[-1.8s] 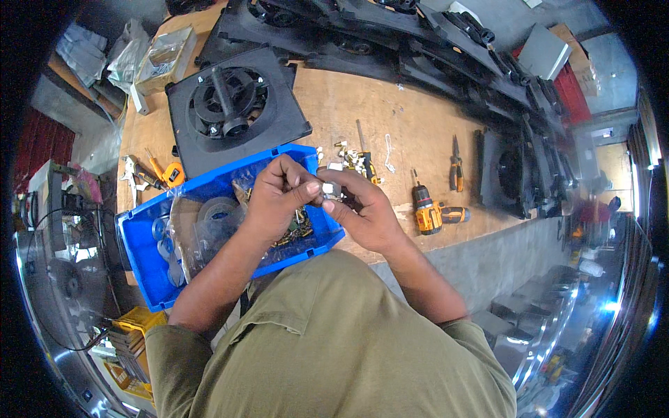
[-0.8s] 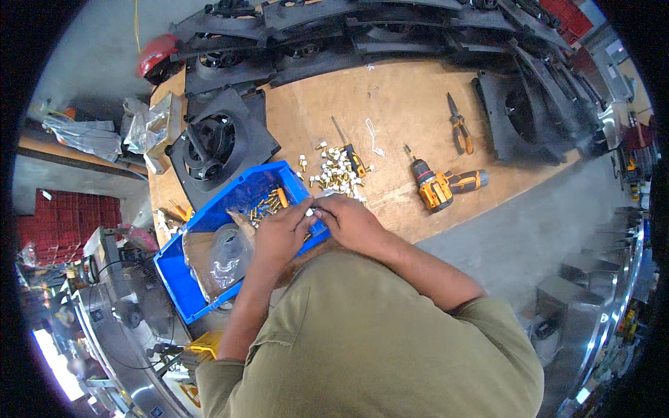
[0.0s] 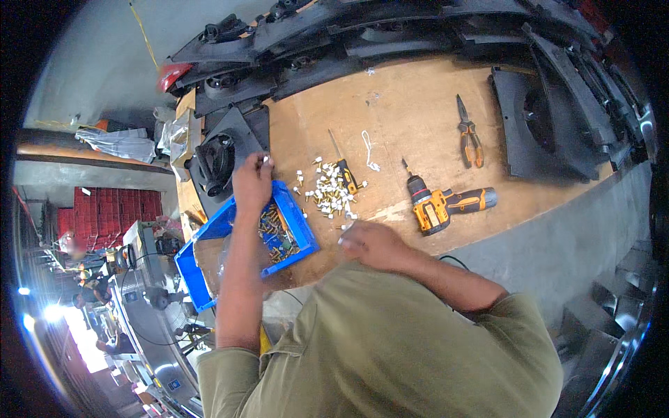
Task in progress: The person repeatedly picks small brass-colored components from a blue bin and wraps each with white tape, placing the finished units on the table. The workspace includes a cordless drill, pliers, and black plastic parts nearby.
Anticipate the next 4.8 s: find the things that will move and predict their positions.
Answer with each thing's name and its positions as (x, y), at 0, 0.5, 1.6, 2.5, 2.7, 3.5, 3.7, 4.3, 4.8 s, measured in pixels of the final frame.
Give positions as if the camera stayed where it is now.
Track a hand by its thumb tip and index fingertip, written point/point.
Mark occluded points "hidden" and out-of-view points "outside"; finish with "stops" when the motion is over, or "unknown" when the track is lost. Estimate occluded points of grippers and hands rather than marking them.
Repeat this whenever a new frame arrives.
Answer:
roll of white thread-seal tape: (350, 227) (386, 211) (370, 205) (283, 227) (266, 240) (238, 254) (233, 254) (245, 240) (246, 235)
small brass fitting: hidden hidden hidden (285, 246) (270, 259) (250, 273) (237, 279) (233, 290) (229, 286)
left hand: (270, 161)/(267, 155) (278, 205)/(272, 199) (287, 226)/(284, 219) (275, 248)/(287, 246) (260, 254)/(272, 251) (245, 276)/(246, 262) (232, 280)/(232, 271) (232, 296)/(227, 284) (224, 288)/(223, 277)
right hand: (346, 244)/(343, 238) (383, 217)/(381, 213) (367, 215)/(365, 209) (284, 254)/(277, 241) (269, 271)/(264, 249) (246, 304)/(236, 263) (242, 295)/(226, 261) (261, 268)/(227, 255) (256, 266)/(228, 253)

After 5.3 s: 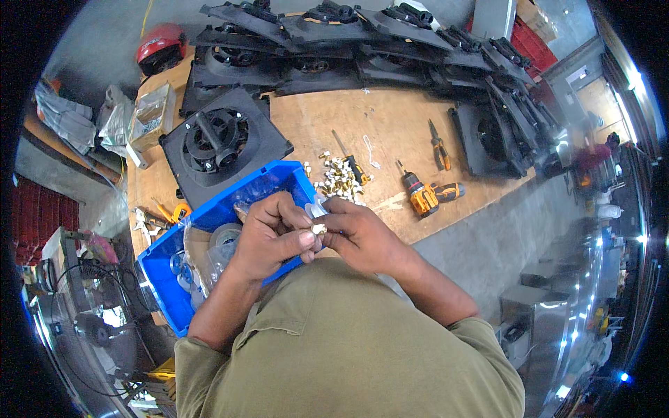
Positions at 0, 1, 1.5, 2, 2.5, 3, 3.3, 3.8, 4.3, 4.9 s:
roll of white thread-seal tape: (316, 213) (326, 232) (342, 227) (335, 190) (324, 210) (332, 224) (343, 222) (337, 187) (327, 202) (341, 183)
small brass fitting: (318, 229) (304, 199) (318, 208) (335, 234) (316, 218) (313, 205) (319, 215) (335, 230) (318, 214) (317, 206)
left hand: (311, 234)/(297, 226) (304, 209)/(291, 206) (314, 217)/(308, 213) (330, 241)/(324, 236) (314, 225)/(302, 222) (311, 212)/(303, 208) (319, 222)/(312, 218) (330, 237)/(323, 233) (313, 220)/(304, 216) (313, 209)/(310, 196)
right hand: (322, 240)/(309, 225) (319, 248)/(314, 215) (337, 245)/(332, 184) (350, 185)/(336, 148) (332, 209)/(321, 186) (345, 226)/(331, 184) (368, 206)/(345, 167) (352, 164)/(334, 144) (325, 214)/(312, 187) (326, 212)/(325, 199)

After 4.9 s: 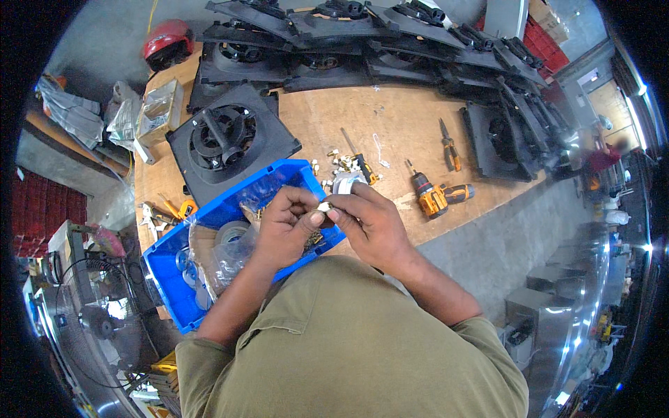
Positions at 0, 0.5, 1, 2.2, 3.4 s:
roll of white thread-seal tape: (348, 185) (355, 190) (350, 187) (395, 201) (386, 162)
small brass fitting: (323, 208) (331, 205) (329, 193) hidden hidden
left hand: (318, 210)/(315, 198) (331, 213)/(331, 193) (332, 199)/(325, 192) (286, 209)/(272, 207) (372, 203)/(363, 202)
right hand: (332, 214)/(331, 200) (341, 212)/(335, 202) (341, 201)/(339, 198) (395, 210)/(391, 207) (392, 194)/(382, 186)

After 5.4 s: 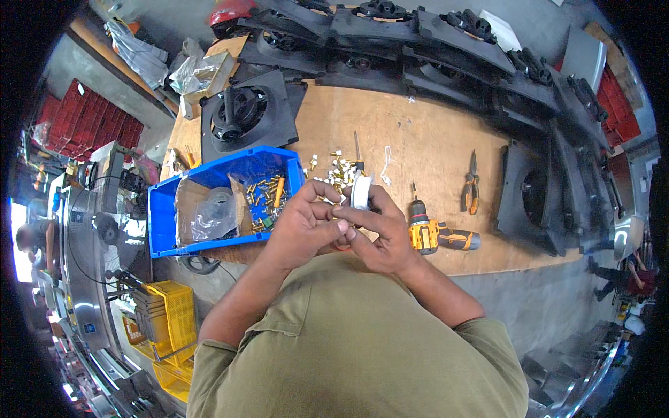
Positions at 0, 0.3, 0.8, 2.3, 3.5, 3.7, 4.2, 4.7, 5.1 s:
roll of white thread-seal tape: (361, 194) (346, 192) (339, 212) (350, 183) (339, 208) (347, 214) (365, 205) (348, 193) (347, 195)
small brass fitting: (341, 219) (343, 216) (315, 184) (355, 226) (324, 191) (333, 200) (344, 215) (353, 224) (352, 230)
left hand: (343, 221)/(335, 197) (336, 217)/(329, 191) (307, 178)/(309, 177) (359, 235)/(346, 214) (319, 195)/(314, 192) (329, 205)/(324, 201) (337, 219)/(336, 215) (347, 238)/(341, 231) (345, 239)/(336, 233)
right hand: (348, 229)/(338, 210) (342, 235)/(337, 195) (341, 231)/(338, 191) (380, 165)/(358, 137) (343, 222)/(340, 182) (347, 228)/(345, 182) (367, 222)/(363, 160) (366, 173)/(349, 144) (360, 174)/(343, 151)

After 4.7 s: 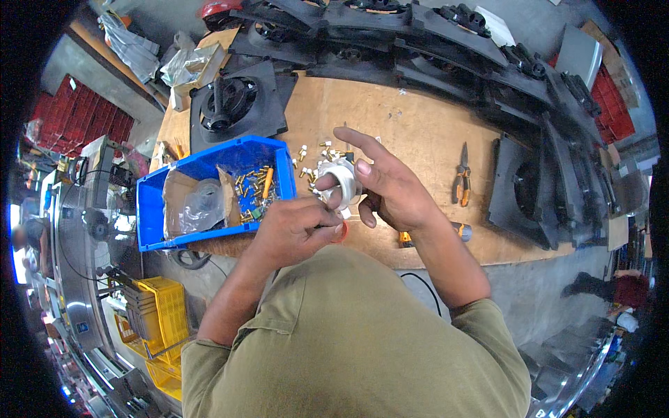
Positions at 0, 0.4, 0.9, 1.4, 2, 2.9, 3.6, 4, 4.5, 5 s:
roll of white thread-seal tape: (337, 183) (336, 185) (325, 189) (329, 207) (329, 206) (340, 206) (339, 188) (339, 188) (343, 188) (337, 192)
small brass fitting: (343, 216) (341, 222) (321, 221) (321, 210) (311, 186) (327, 203) (322, 202) (321, 206) (323, 207) (317, 206)
left hand: (336, 231)/(331, 224) (334, 232)/(325, 225) (310, 227)/(304, 218) (310, 218)/(303, 211) (303, 194)/(297, 192) (320, 209)/(326, 190) (324, 209)/(323, 192) (325, 215)/(330, 202) (327, 210)/(325, 206) (320, 212)/(319, 202)
right hand: (356, 162)/(339, 135) (349, 164)/(332, 142) (331, 222)/(313, 205) (321, 209)/(308, 197) (329, 212)/(325, 211) (332, 213)/(333, 207) (334, 210)/(334, 204) (335, 214)/(332, 206) stops

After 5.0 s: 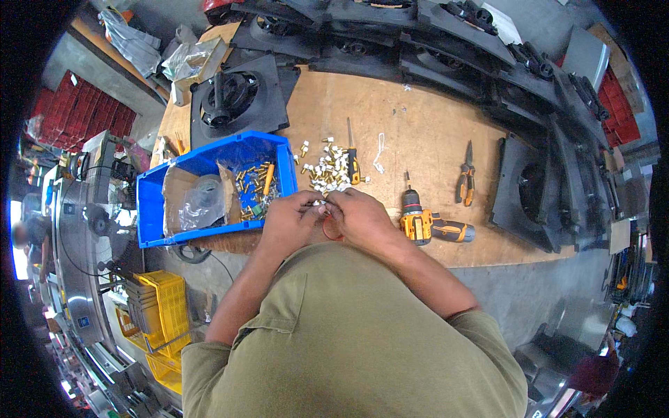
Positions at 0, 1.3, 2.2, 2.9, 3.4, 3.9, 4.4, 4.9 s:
roll of white thread-seal tape: (339, 190) hidden (357, 191) (327, 146) (323, 190) (320, 144) (269, 161) (249, 156)
left hand: (321, 210)/(320, 199) (343, 294)/(363, 257) (241, 183)/(238, 177) (253, 200)/(259, 194) (258, 194)/(265, 191) (254, 180)/(253, 169) (246, 178)/(249, 169) (245, 176)/(257, 171)
right hand: (334, 215)/(333, 203) (361, 225)/(362, 222) (332, 201)/(339, 199) (309, 158)/(313, 139) (306, 194)/(312, 190) (311, 162)/(307, 139) (269, 191)/(278, 136) (244, 195)/(263, 126)

